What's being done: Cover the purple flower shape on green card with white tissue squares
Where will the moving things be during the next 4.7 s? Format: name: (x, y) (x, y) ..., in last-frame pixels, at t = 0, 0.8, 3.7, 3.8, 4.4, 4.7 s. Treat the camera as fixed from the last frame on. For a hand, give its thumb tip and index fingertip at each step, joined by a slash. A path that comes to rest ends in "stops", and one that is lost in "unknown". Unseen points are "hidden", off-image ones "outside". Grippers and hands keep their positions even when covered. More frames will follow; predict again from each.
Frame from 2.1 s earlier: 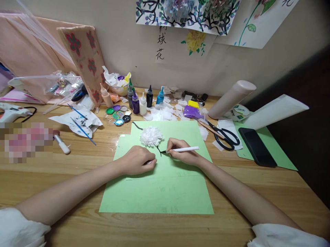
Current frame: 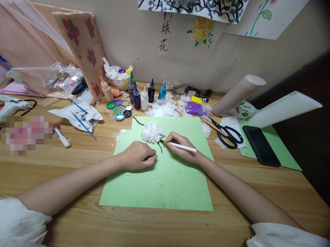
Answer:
white brush pen with black tip: (179, 146) (182, 146) hidden hidden (180, 120) (180, 121)

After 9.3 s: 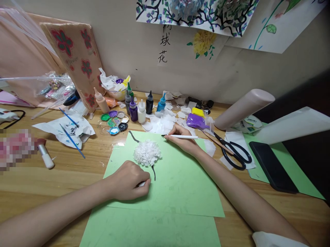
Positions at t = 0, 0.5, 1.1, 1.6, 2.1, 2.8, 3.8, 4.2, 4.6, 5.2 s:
white brush pen with black tip: (180, 137) (181, 137) (185, 137) (187, 133) (185, 133) (184, 133) (183, 137) (180, 139) stops
right hand: (165, 136)/(170, 137) (166, 136)/(173, 138) (169, 139)/(177, 138) (170, 136)/(178, 136) (170, 132)/(177, 137) (168, 133)/(174, 136) (173, 136)/(172, 136) (173, 139)/(171, 137) stops

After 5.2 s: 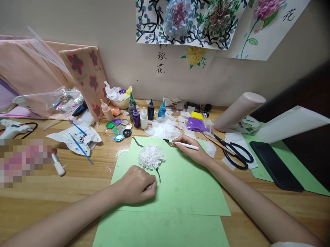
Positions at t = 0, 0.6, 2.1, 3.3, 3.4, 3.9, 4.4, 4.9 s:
white brush pen with black tip: (182, 144) (182, 143) (183, 144) (183, 144) (185, 145) (184, 145) (184, 145) (189, 146)
right hand: (177, 144)/(174, 142) (177, 143)/(174, 142) (178, 144)/(175, 143) (178, 144)/(177, 143) (179, 144)/(178, 144) (178, 146)/(177, 145) (179, 145)/(178, 145) (180, 145)/(181, 146)

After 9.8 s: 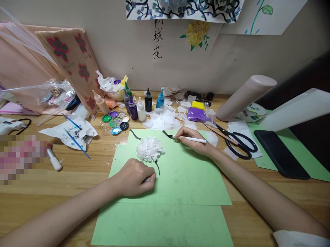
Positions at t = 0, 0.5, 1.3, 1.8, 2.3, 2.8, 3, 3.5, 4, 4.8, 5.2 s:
white brush pen with black tip: (188, 139) (191, 138) (195, 137) (193, 137) (192, 137) (194, 136) (194, 136) (194, 132) (188, 136) (194, 136) (195, 137)
small white pen cap: (147, 179) (147, 179) (147, 179) (147, 179) (148, 179) (148, 178) (148, 178) (147, 179) (188, 198) (192, 187) (193, 189)
left hand: (151, 175)/(144, 183) (151, 175)/(144, 183) (151, 175)/(144, 182) (151, 174)/(144, 181) (151, 175)/(144, 182) (151, 175)/(144, 182) (151, 175)/(144, 182) (150, 175)/(143, 182) (187, 199)/(179, 201) (195, 191)/(185, 189) (195, 193)/(185, 191)
right hand: (180, 139)/(178, 139) (182, 139)/(181, 140) (185, 137)/(184, 139) (185, 137)/(183, 138) (184, 137)/(183, 138) (186, 137)/(184, 139) (186, 137)/(185, 139) (187, 129)/(182, 132) (179, 136)/(180, 136) (182, 138)/(184, 138) (183, 138)/(184, 138)

